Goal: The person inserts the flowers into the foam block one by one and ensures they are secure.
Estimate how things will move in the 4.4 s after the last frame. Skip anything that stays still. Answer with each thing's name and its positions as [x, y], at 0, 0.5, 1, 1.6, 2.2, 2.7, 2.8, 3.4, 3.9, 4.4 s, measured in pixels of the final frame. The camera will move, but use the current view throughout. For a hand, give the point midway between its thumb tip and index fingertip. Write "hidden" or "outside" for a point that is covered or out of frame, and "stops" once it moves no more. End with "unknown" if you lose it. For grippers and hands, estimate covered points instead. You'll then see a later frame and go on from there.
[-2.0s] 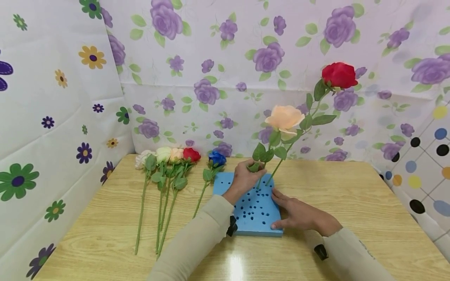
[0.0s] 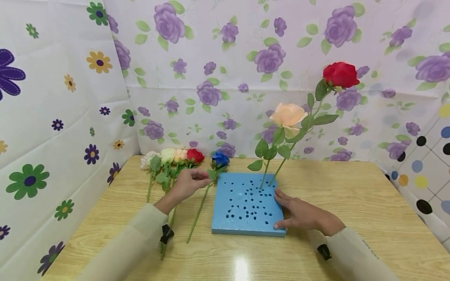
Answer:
red rose: [188, 167] [188, 167] [188, 167] [185, 187] [188, 190] [192, 178] [193, 173] [208, 158] [215, 139] [223, 127]
left hand: [208, 178] [187, 187] [179, 193] [179, 196] [183, 197] [188, 188] [189, 185] [204, 167] [214, 154] [225, 147]

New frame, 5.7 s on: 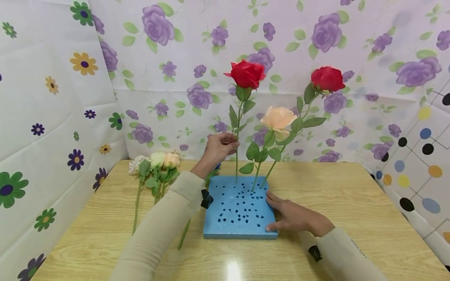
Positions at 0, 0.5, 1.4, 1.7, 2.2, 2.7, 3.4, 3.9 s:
red rose: [239, 121] [244, 120] [253, 120] [255, 121] [256, 123] [257, 123] [264, 127] [264, 127]
left hand: [236, 142] [241, 140] [248, 141] [250, 141] [250, 143] [251, 142] [256, 146] [256, 147]

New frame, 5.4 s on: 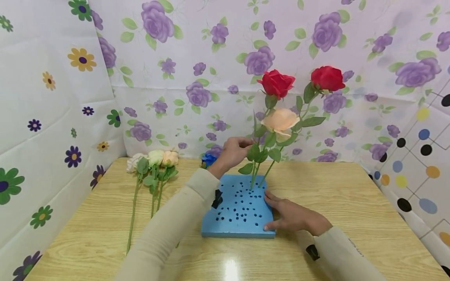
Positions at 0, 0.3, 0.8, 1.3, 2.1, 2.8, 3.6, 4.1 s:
left hand: [250, 145] [245, 145] [224, 154] [200, 165] [177, 176] [161, 183] [151, 195] [153, 200]

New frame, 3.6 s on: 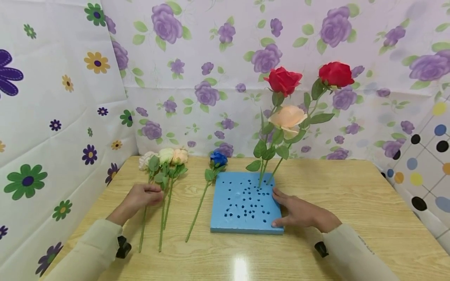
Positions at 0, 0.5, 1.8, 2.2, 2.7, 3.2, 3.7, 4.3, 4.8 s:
cream rose: [165, 191] [165, 191] [174, 162] [189, 146] [211, 136] [222, 127] [236, 117] [245, 119] [250, 122]
left hand: [162, 192] [163, 196] [174, 170] [187, 158] [207, 153] [219, 147] [235, 141] [244, 143] [248, 144]

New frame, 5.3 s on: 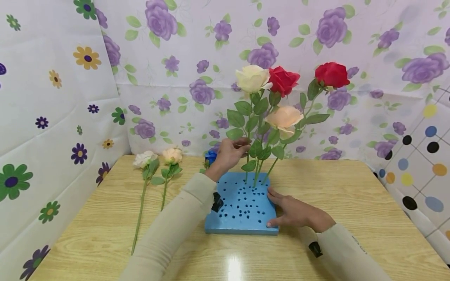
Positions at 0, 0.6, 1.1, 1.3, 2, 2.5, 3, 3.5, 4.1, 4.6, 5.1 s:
left hand: [247, 144] [247, 145] [247, 147] [247, 148] [245, 151] [242, 158] [229, 162] [209, 167] [193, 173] [181, 180] [174, 188]

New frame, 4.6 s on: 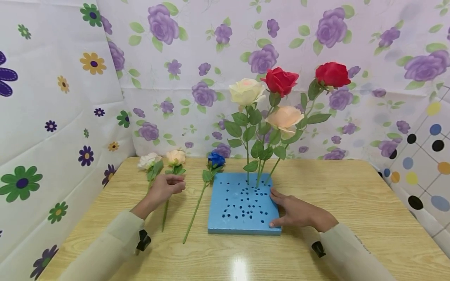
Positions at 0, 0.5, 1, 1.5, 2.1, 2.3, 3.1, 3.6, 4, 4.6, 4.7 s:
small peach rose: [174, 171] [174, 171] [174, 171] [174, 171] [174, 171] [174, 180] [175, 180] [177, 177] [181, 169] [195, 151] [197, 148]
left hand: [184, 181] [178, 188] [171, 192] [167, 193] [168, 196] [168, 197] [169, 194] [173, 191] [179, 186] [190, 173] [192, 171]

